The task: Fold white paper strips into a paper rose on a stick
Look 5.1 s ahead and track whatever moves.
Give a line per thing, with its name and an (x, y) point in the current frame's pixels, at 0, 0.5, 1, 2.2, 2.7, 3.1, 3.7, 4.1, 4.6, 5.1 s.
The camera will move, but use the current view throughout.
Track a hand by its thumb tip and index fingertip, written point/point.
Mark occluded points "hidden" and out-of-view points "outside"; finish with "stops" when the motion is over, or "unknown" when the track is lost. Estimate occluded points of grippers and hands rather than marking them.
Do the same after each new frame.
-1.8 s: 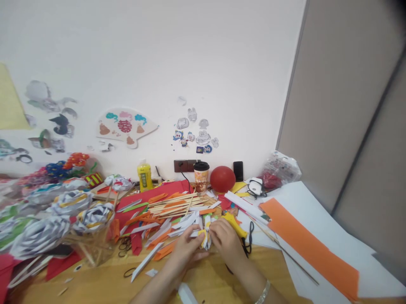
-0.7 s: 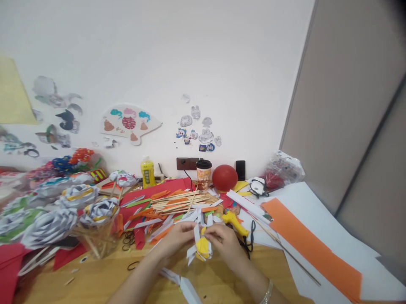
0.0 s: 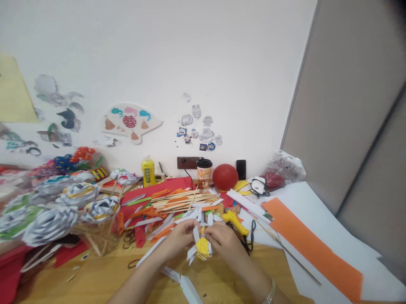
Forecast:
white and yellow paper rose: (201, 247) (204, 245) (203, 243) (201, 243) (201, 242) (199, 238) (208, 231) (206, 237) (209, 227) (206, 229)
left hand: (203, 237)/(200, 233) (204, 232)/(200, 233) (206, 226)/(200, 230) (202, 223)/(200, 228) (203, 224)/(199, 229) (199, 220)/(194, 223) (198, 228)/(196, 226) (202, 227)/(204, 221) (201, 228)/(204, 220) (199, 225)/(201, 220)
right hand: (206, 235)/(202, 238) (208, 234)/(204, 238) (209, 233)/(203, 230) (207, 242)/(201, 233) (203, 246)/(197, 236) (208, 243)/(203, 233) (214, 221)/(213, 215) (211, 227)/(208, 212) (217, 223)/(214, 217) (215, 221)/(216, 220)

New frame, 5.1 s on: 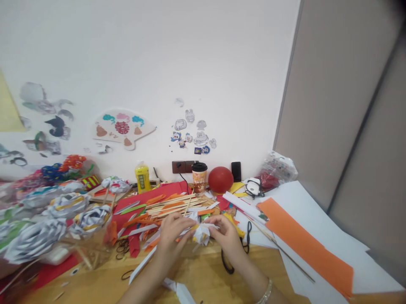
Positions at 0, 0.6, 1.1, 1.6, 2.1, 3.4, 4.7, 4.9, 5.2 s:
white and yellow paper rose: (202, 234) (200, 247) (200, 265) (199, 265) (194, 257) (198, 254) (200, 263) stops
left hand: (194, 231)/(197, 225) (200, 238)/(196, 239) (202, 250)/(199, 251) (202, 246)/(198, 249) (193, 238)/(192, 242) (199, 238)/(198, 243) (197, 249)/(199, 250) stops
right hand: (210, 225)/(211, 224) (203, 239)/(202, 238) (198, 253)/(204, 250) (200, 249)/(203, 243) (193, 274)/(194, 254) (202, 241)/(199, 238) (203, 249)/(205, 248) stops

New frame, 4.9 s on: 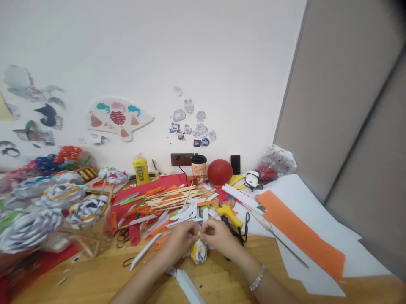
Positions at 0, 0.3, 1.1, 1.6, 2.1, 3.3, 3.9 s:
left hand: (195, 237)/(198, 239) (194, 237)/(200, 239) (192, 237)/(198, 240) (193, 238)/(199, 241) (191, 239)/(198, 242) (193, 227)/(194, 233) (195, 226)/(194, 235)
right hand: (201, 237)/(202, 236) (202, 236)/(202, 238) (203, 238)/(200, 237) (203, 237)/(200, 238) (203, 237)/(200, 240) (199, 232)/(196, 239) (198, 238)/(195, 241)

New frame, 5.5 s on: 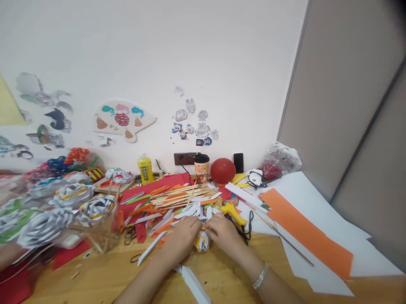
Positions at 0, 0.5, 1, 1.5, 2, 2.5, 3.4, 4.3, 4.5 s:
white and yellow paper rose: (202, 240) (201, 244) (199, 241) (198, 241) (198, 238) (198, 241) (195, 240) (197, 234) (199, 222)
left hand: (196, 229)/(200, 233) (200, 227)/(202, 228) (198, 224)/(197, 231) (198, 223)/(198, 230) (197, 222)/(197, 229) (198, 224)/(198, 231) (195, 224)/(197, 229) (196, 219)/(195, 226) (195, 212)/(194, 218)
right hand: (207, 230)/(204, 233) (205, 231)/(205, 237) (204, 232)/(202, 236) (201, 236)/(196, 237) (203, 234)/(195, 229) (202, 230)/(197, 228) (198, 241)/(192, 231) (200, 242)/(194, 229) (203, 235)/(204, 211)

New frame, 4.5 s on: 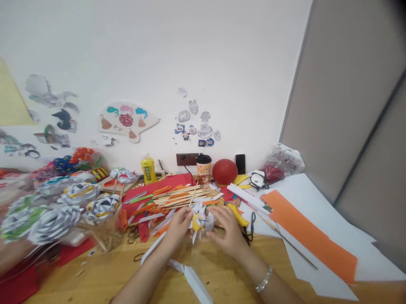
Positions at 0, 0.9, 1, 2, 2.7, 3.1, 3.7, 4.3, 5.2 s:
white and yellow paper rose: (202, 222) (201, 224) (200, 224) (198, 227) (197, 228) (197, 225) (207, 236) (207, 232) (204, 236)
left hand: (197, 212)/(196, 218) (209, 229)/(205, 213) (207, 224)/(204, 212) (200, 215)/(207, 221) (197, 214)/(201, 224) (194, 210)/(201, 218) (208, 226)/(210, 217) (207, 226)/(207, 222) (206, 225)/(203, 224)
right hand: (205, 235)/(206, 212) (207, 233)/(202, 209) (205, 236)/(203, 208) (211, 219)/(209, 217) (208, 220)/(209, 227) (197, 238)/(203, 231) (208, 227)/(205, 223) stops

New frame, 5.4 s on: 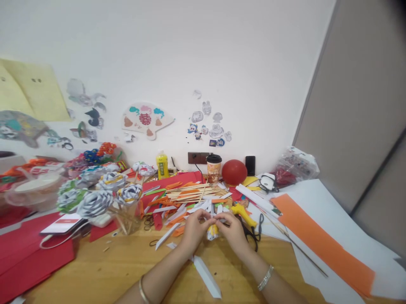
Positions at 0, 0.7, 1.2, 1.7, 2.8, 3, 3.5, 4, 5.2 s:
white and yellow paper rose: (213, 231) (212, 232) (213, 231) (213, 231) (214, 239) (214, 240) (212, 239) (212, 240) (214, 229)
left hand: (214, 220)/(212, 219) (215, 221)/(211, 222) (217, 226)/(216, 225) (217, 226)/(211, 223) (218, 229)/(213, 229) (217, 230)/(213, 232) (211, 227)/(214, 232) (210, 229)/(213, 233) (213, 214)/(214, 220)
right hand: (215, 220)/(214, 218) (215, 221)/(216, 221) (216, 223)/(216, 225) (218, 222)/(218, 227) (216, 229)/(217, 226) (216, 231)/(217, 228) (216, 231)/(215, 229) (217, 229)/(217, 232) (217, 219)/(217, 221)

